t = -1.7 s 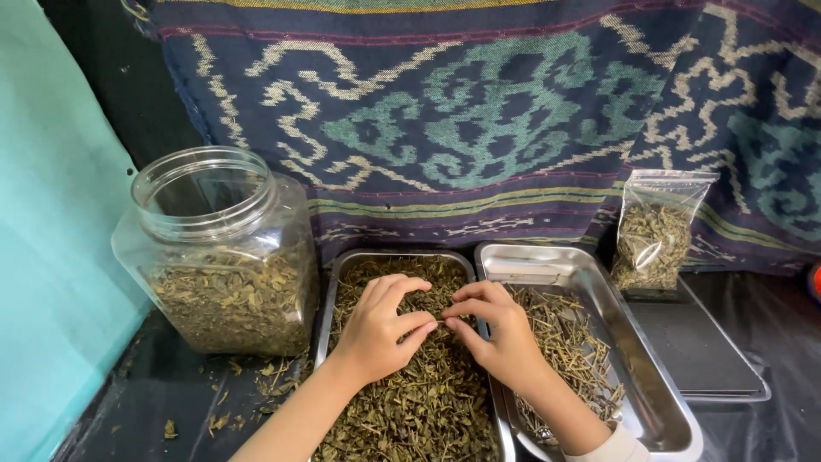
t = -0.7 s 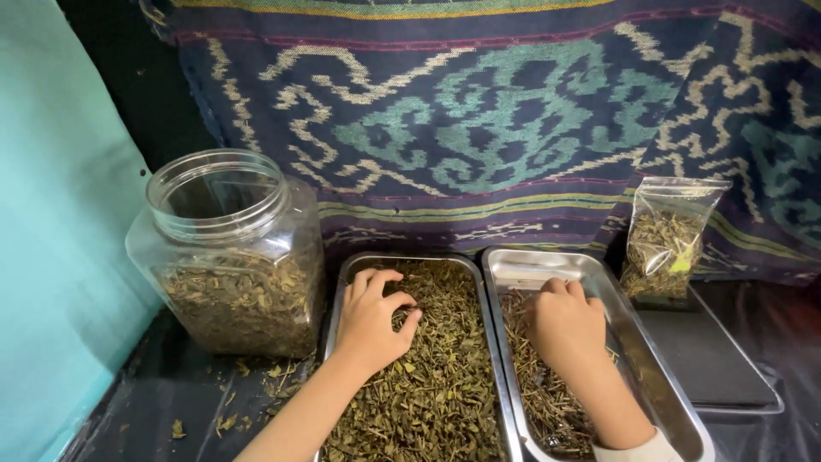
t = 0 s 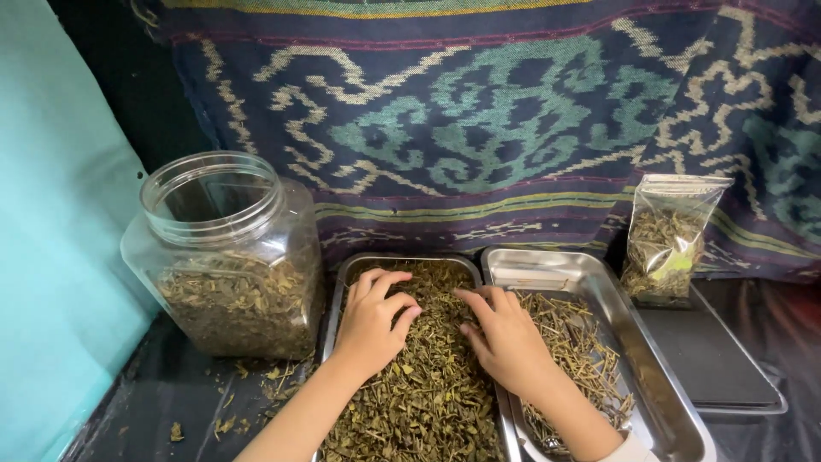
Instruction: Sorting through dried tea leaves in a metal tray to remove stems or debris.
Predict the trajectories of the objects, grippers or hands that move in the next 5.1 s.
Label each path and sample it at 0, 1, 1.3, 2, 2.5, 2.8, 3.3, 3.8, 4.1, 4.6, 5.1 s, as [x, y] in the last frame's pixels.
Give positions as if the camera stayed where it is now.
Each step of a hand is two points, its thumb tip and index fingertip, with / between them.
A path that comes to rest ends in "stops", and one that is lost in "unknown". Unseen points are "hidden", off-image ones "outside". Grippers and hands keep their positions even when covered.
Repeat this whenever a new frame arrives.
left hand: [419, 311]/[415, 308] [421, 319]/[417, 316] [422, 317]/[417, 317] [410, 255]/[422, 254] [383, 239]/[398, 238] [423, 266]/[433, 282] [416, 296]/[424, 313] [399, 315]/[413, 333] [408, 316]/[425, 336] stops
right hand: [463, 327]/[456, 290] [461, 339]/[466, 321] [464, 334]/[460, 319] [453, 335]/[452, 326] [454, 339]/[453, 328] [456, 337]/[454, 326] [457, 341]/[455, 331] [459, 339]/[456, 327] [462, 337]/[456, 325] [463, 338]/[459, 328] [463, 335]/[463, 332]

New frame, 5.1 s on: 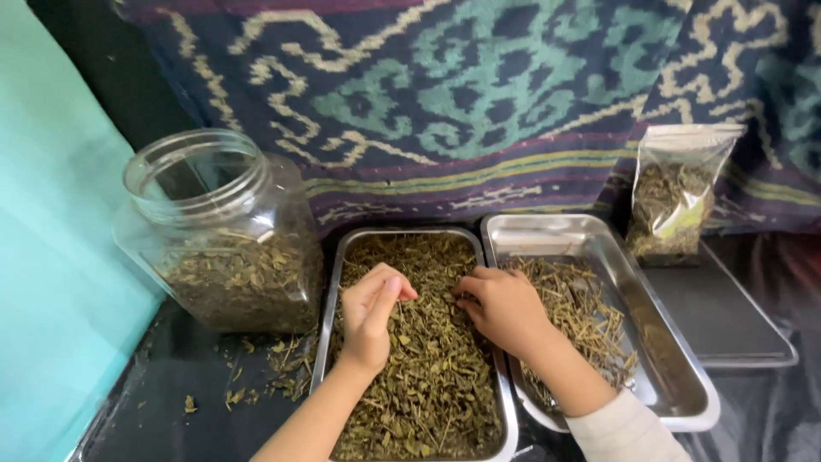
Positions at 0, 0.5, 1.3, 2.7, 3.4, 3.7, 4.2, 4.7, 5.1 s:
small dried tea stem: hidden hidden hidden hidden hidden hidden [427, 275] [463, 277] hidden
left hand: [395, 277]/[415, 300] [396, 276]/[416, 298] [395, 272]/[410, 288] [405, 274]/[408, 279] [418, 296]/[410, 277] stops
right hand: [459, 300]/[460, 297] [461, 302]/[460, 300] [460, 302]/[455, 292] [461, 304]/[454, 295] [455, 303]/[455, 283] [441, 291]/[436, 272] [438, 280]/[434, 274] [471, 280]/[469, 278] [461, 286]/[461, 285]

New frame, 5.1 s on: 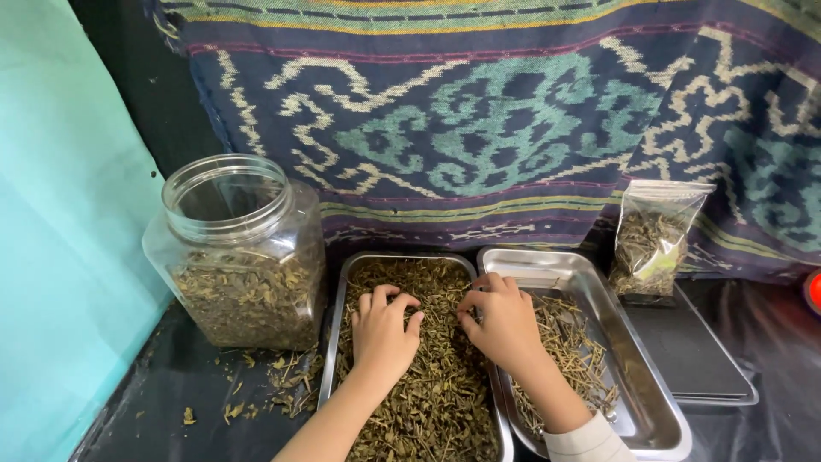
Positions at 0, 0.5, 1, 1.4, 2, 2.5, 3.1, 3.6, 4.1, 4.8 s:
right hand: [462, 314]/[462, 313] [451, 326]/[452, 317] [449, 325]/[449, 312] [449, 325]/[447, 312] [445, 327]/[436, 300] [447, 328]/[444, 317] [446, 327]/[446, 317] [448, 328]/[446, 316] [449, 326]/[446, 314] [448, 329]/[441, 318]

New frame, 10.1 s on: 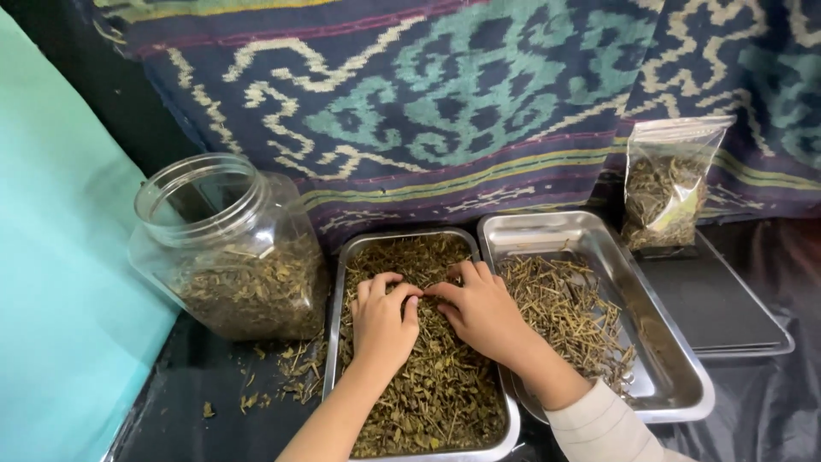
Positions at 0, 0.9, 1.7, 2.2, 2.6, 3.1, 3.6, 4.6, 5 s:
left hand: [411, 299]/[419, 299] [408, 296]/[416, 297] [408, 296]/[416, 296] [409, 296]/[415, 294] [410, 298]/[415, 293] [409, 298]/[415, 294] [407, 299]/[414, 298] [393, 281]/[397, 282] [396, 296]/[401, 296]
right hand: [442, 306]/[436, 299] [440, 308]/[433, 300] [440, 309]/[433, 301] [438, 308]/[428, 293] [440, 307]/[426, 291] [439, 308]/[426, 292] [440, 311]/[434, 302] [453, 304]/[447, 281] [449, 302]/[456, 301]

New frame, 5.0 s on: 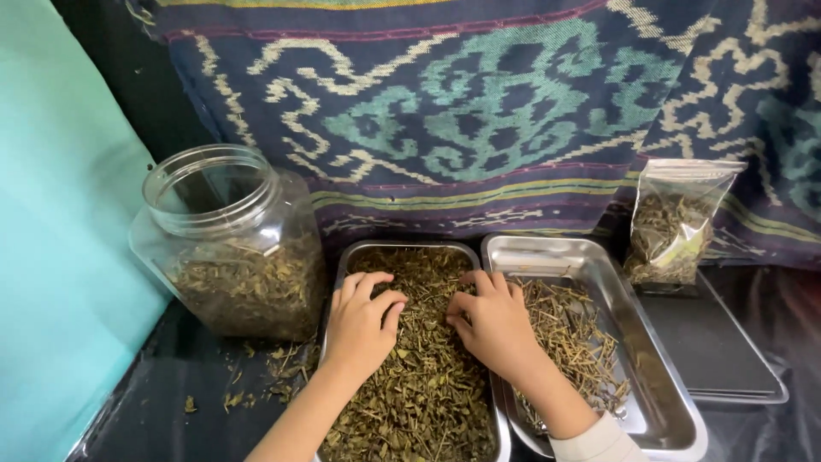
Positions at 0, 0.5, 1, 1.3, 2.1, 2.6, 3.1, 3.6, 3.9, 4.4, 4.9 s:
small dried tea stem: [446, 317] [498, 300] hidden hidden hidden hidden hidden hidden hidden hidden hidden
right hand: [451, 318]/[457, 318] [512, 301]/[505, 309] [452, 319]/[449, 312] [465, 312]/[466, 310] [488, 306]/[487, 297] [490, 292]/[493, 289] [518, 304]/[536, 314] [505, 306]/[511, 305] [468, 319]/[475, 298] [460, 321]/[463, 310] [462, 310]/[460, 304]

